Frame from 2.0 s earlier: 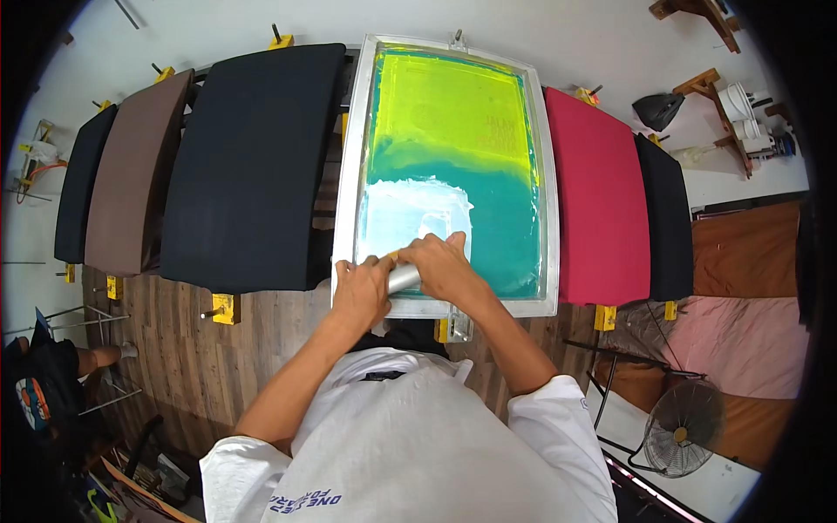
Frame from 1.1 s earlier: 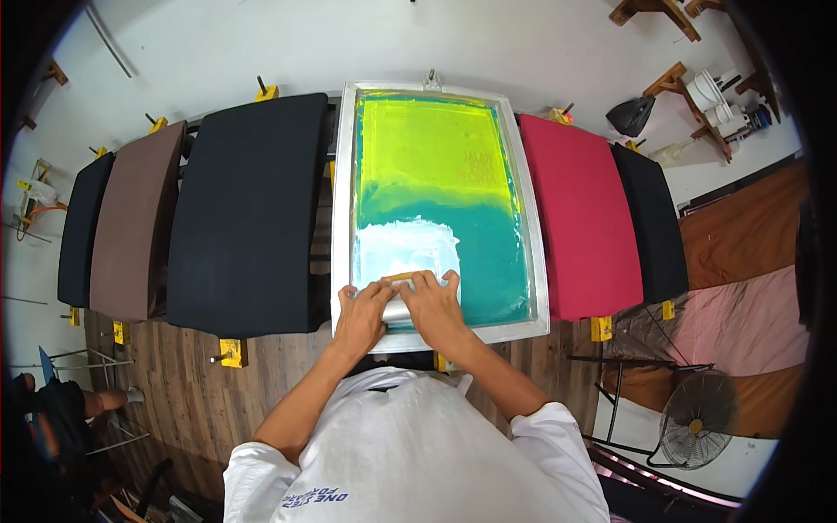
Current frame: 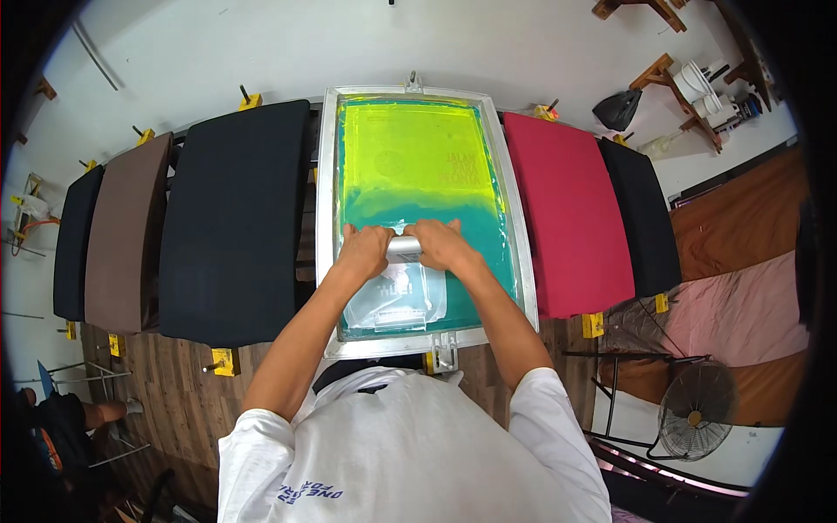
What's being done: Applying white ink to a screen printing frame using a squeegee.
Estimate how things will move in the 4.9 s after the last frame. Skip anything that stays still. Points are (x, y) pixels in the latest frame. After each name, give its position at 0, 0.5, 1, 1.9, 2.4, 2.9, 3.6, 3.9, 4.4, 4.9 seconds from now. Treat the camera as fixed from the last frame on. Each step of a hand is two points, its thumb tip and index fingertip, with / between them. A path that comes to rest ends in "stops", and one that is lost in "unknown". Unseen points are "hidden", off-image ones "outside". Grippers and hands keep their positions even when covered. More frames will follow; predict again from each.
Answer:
metal squeegee with yellow blade: (404, 246) (420, 291) (414, 269) (408, 302) (389, 296) (391, 310) (393, 280) (402, 320) (400, 317) (392, 262)
left hand: (376, 255)/(390, 245) (396, 285)/(405, 285) (384, 273)/(391, 264) (391, 317)/(403, 294) (369, 324)/(386, 295) (370, 337)/(384, 308) (368, 289)/(380, 270) (377, 338)/(392, 311) (376, 337)/(393, 312) (370, 269)/(381, 253)
right hand: (427, 254)/(409, 242) (435, 304)/(423, 286) (431, 286)/(417, 265) (435, 322)/(411, 293) (402, 308)/(396, 291) (403, 317)/(395, 306) (418, 288)/(398, 271) (425, 330)/(406, 311) (424, 334)/(406, 313) (414, 265)/(395, 248)

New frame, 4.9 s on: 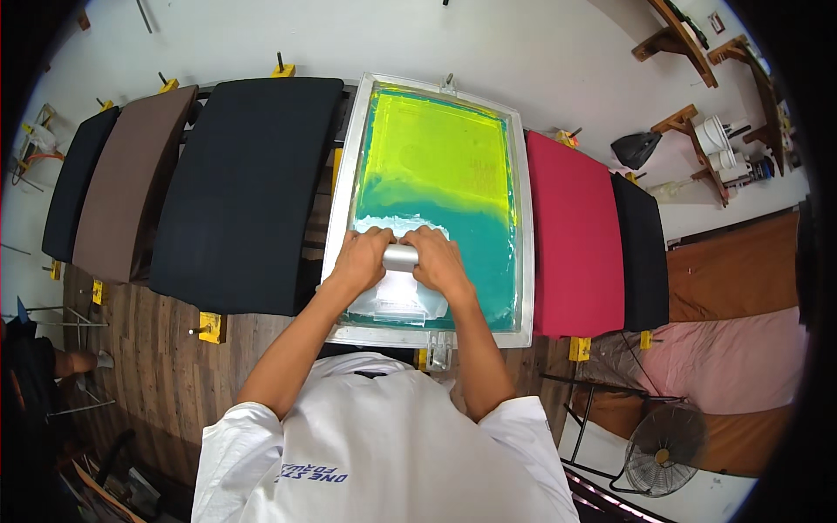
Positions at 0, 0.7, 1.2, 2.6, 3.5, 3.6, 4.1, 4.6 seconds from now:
metal squeegee with yellow blade: (400, 256) (415, 285) (402, 325) (400, 313) (403, 275) (401, 284) (399, 286) (398, 297)
left hand: (378, 260)/(391, 245) (389, 294)/(401, 281) (375, 342)/(395, 315) (372, 334)/(393, 303) (376, 290)/(395, 264) (376, 300)/(393, 273) (372, 309)/(393, 280) (371, 320)/(391, 291)
right hand: (421, 263)/(406, 243) (437, 297)/(417, 279) (427, 342)/(408, 311) (426, 333)/(408, 305) (422, 289)/(408, 265) (420, 296)/(406, 274) (419, 304)/(404, 277) (417, 312)/(402, 288)

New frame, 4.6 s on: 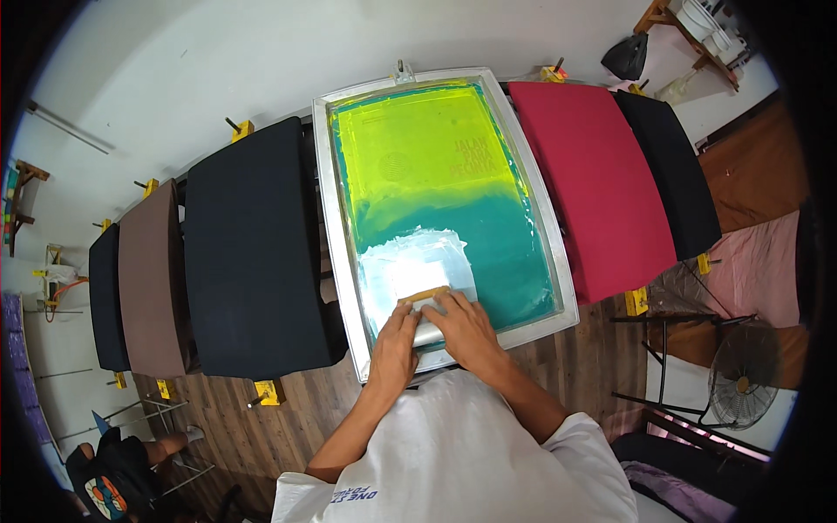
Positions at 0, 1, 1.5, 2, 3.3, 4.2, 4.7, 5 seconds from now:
metal squeegee with yellow blade: (426, 318) (433, 331) (438, 336) (439, 339) (425, 278) (423, 269) (441, 336) (425, 284)
left hand: (406, 348)/(417, 315) (411, 356)/(423, 324) (415, 356)/(426, 327) (417, 361)/(428, 333) (403, 293)/(413, 272) (401, 285)/(410, 265) (417, 353)/(425, 330) (403, 300)/(413, 280)
right hand: (450, 326)/(427, 308) (453, 336)/(433, 319) (459, 344)/(436, 324) (464, 350)/(439, 329) (446, 280)/(426, 268) (447, 275)/(424, 260) (464, 341)/(442, 321) (449, 290)/(429, 273)

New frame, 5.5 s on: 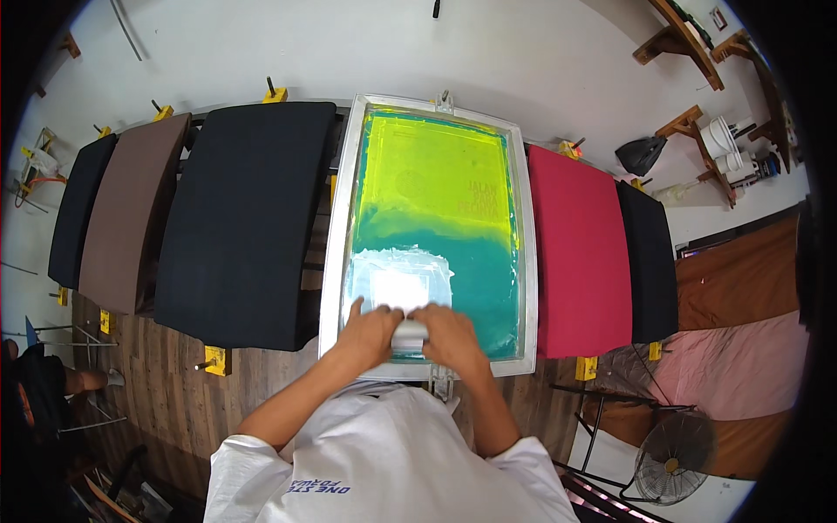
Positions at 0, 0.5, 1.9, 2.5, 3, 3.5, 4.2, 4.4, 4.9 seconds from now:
metal squeegee with yellow blade: (409, 331) (405, 339) (402, 316) (402, 311) (402, 316) (404, 324) (405, 336) (403, 338) (403, 345)
left hand: (379, 343)/(396, 322) (379, 352)/(396, 332) (377, 322)/(395, 298) (374, 328)/(396, 302) (376, 335)/(398, 309) (377, 344)/(399, 314) (379, 353)/(399, 323) (380, 355)/(399, 326) (377, 364)/(396, 336)
right hand: (431, 339)/(414, 320) (427, 356)/(411, 327) (421, 328)/(408, 300) (419, 329)/(407, 301) (422, 335)/(408, 307) (425, 343)/(409, 314) (425, 352)/(410, 322) (425, 355)/(410, 324) (424, 361)/(408, 335)

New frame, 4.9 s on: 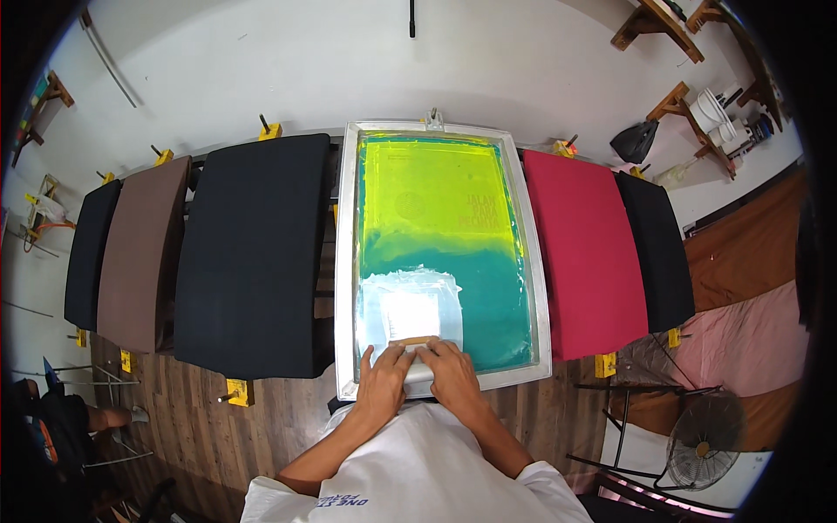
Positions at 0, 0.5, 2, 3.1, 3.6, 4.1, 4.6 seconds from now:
metal squeegee with yellow blade: (417, 362) (417, 368) (392, 306) (417, 376) (415, 310) (418, 366) (418, 375)
left hand: (394, 382)/(410, 354) (395, 390)/(411, 363) (371, 318)/(388, 299) (394, 393)/(414, 364) (389, 317)/(406, 301) (396, 379)/(406, 363) (394, 389)/(410, 362)
right hand: (439, 375)/(421, 351) (438, 382)/(421, 357) (417, 312)/(398, 297) (437, 386)/(423, 362) (433, 318)/(418, 299) (438, 373)/(423, 356) (439, 389)/(423, 360)

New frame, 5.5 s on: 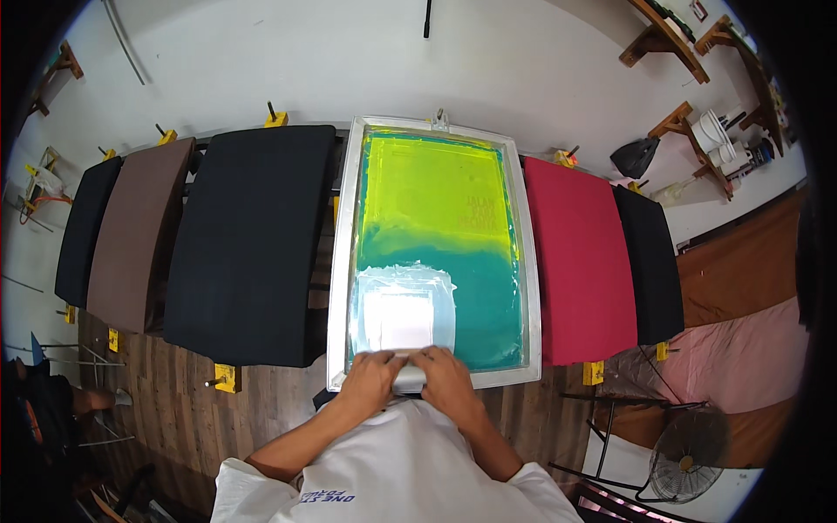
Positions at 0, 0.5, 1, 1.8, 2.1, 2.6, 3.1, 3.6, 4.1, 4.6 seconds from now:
metal squeegee with yellow blade: (409, 370) (409, 338) (408, 327) (405, 323) (409, 323) (406, 328) (406, 333) (409, 341) (409, 345) (412, 350)
left hand: (386, 378)/(404, 357) (384, 350)/(404, 326) (384, 339)/(401, 318) (382, 333)/(401, 312) (384, 336)/(402, 316) (383, 343)/(401, 320) (381, 347)/(402, 322) (384, 358)/(403, 330) (384, 361)/(404, 332) (385, 368)/(406, 340)
right hand: (432, 380)/(414, 357) (429, 357)/(414, 328) (430, 344)/(415, 318) (427, 338)/(412, 311) (429, 342)/(414, 314) (428, 347)/(413, 318) (428, 350)/(413, 323) (431, 357)/(416, 330) (431, 361)/(417, 332) (430, 365)/(417, 339)

